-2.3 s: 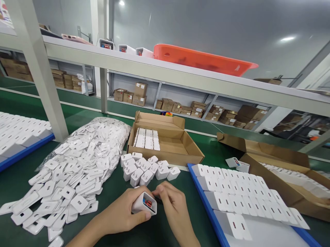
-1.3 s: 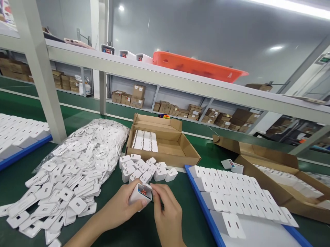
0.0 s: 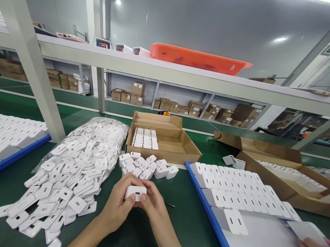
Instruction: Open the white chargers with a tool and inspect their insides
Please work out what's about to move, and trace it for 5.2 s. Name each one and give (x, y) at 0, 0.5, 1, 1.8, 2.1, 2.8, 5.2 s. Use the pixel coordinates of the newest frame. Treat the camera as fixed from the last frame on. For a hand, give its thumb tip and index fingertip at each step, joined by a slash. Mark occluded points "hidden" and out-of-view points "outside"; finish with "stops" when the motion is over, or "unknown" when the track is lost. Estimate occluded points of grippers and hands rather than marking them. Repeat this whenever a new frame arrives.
white USB charger: (136, 193) (138, 200) (149, 190) (137, 177) (139, 180) (131, 173) (250, 233)
black tweezers: (169, 204) (169, 204) (163, 200) (155, 194) (152, 194) (151, 194) (155, 224)
white slotted charger cover: (136, 194) (139, 201) (148, 195) (138, 181) (142, 185) (132, 177) (251, 232)
left hand: (137, 190)/(142, 192) (137, 199)/(145, 196) (145, 189)/(144, 179) (136, 176)/(136, 166) (138, 181)/(139, 169) (132, 172)/(132, 164) unknown
right hand: (143, 190)/(138, 182) (144, 191)/(135, 185) (150, 187)/(146, 184) (159, 194)/(154, 196) (157, 194)/(153, 205) (153, 196)/(148, 197) (256, 238)/(246, 226)

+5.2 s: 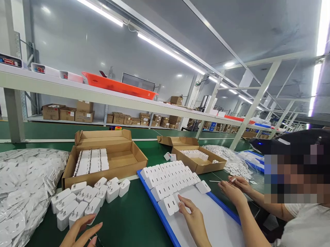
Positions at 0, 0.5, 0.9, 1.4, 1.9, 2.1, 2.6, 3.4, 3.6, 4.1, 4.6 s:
white USB charger: (177, 200) (175, 200) (172, 193) stops
white USB charger: (124, 187) (124, 187) (122, 182) (76, 222) (67, 218) (77, 223) (83, 231) (87, 222) (84, 229) (79, 225) (70, 232)
white slotted charger cover: (178, 199) (176, 199) (175, 193) stops
white slotted charger cover: hidden hidden hidden hidden hidden (93, 225) (98, 215) (105, 201) (87, 219) (82, 219) (69, 233)
right hand: (180, 201)/(176, 196) (174, 202)/(173, 192) (121, 184)/(120, 176) (88, 200)/(69, 212) (74, 232)/(72, 236) (85, 211)/(91, 222) (83, 230)/(91, 234) (100, 203)/(92, 204) (89, 215)/(77, 217) (89, 216)/(79, 219) (76, 235)/(60, 233)

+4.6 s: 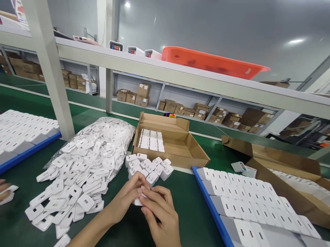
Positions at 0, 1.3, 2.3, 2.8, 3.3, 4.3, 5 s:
white USB charger: (139, 198) (155, 189) (144, 176) (145, 180) (149, 185) (155, 193) (159, 212)
black tweezers: (163, 229) (163, 229) (153, 202) (157, 196) (155, 197) hidden hidden
white slotted charger cover: (140, 200) (154, 192) (144, 178) (148, 185) (150, 190) (154, 200) (228, 232)
left hand: (145, 184)/(145, 187) (154, 191)/(155, 182) (141, 176)/(141, 167) (143, 184)/(145, 173) (143, 190)/(149, 178) (150, 197)/(153, 184) (146, 205)/(145, 197)
right hand: (143, 203)/(136, 196) (157, 187)/(153, 178) (159, 202)/(153, 205) (156, 193)/(152, 198) (156, 197)/(154, 208) (154, 197)/(152, 183) (153, 214)/(155, 204)

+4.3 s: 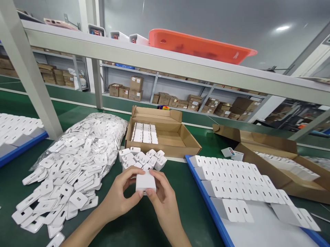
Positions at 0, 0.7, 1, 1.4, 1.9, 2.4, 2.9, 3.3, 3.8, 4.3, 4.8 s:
white USB charger: (145, 183) (151, 200) (218, 219) (264, 225) (268, 222) (257, 212) stops
white USB charger: hidden hidden hidden hidden hidden (128, 161) (132, 157) (132, 168) (141, 182) (139, 193) (141, 191)
white slotted charger cover: (145, 190) (216, 211) (233, 216) (263, 225) (268, 221) (257, 212) stops
white slotted charger cover: hidden hidden hidden hidden hidden hidden hidden (132, 197) (156, 193) (155, 195) (154, 198)
left hand: (144, 187)/(146, 174) (141, 195)/(139, 187) unknown
right hand: (147, 186)/(146, 174) (147, 202)/(150, 193) (247, 229)/(243, 219) (270, 232)/(265, 224) (254, 221)/(254, 210) unknown

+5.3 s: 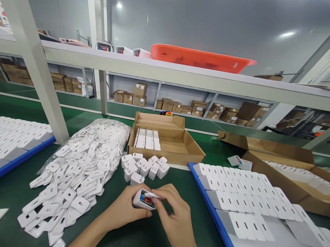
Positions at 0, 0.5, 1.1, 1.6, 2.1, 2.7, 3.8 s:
white USB charger: (144, 200) (140, 195) (142, 192) (142, 193) (147, 188) (140, 179) (144, 187)
black tweezers: (155, 211) (155, 211) (155, 211) (155, 211) (155, 211) (151, 201) (155, 206)
white slotted charger cover: (154, 196) (144, 191) (142, 193) (142, 197) (147, 190) (141, 183) (147, 195)
left hand: (150, 213)/(152, 200) (149, 202)/(151, 195) (141, 189)/(146, 189) (141, 188)/(144, 185) (145, 184)/(148, 182) (138, 177)/(141, 173) (142, 190)/(145, 179)
right hand: (155, 196)/(149, 195) (149, 195)/(141, 193) (147, 195)/(144, 185) (149, 192)/(143, 184) (153, 188)/(147, 183) (157, 204)/(155, 202) (175, 218)/(157, 214)

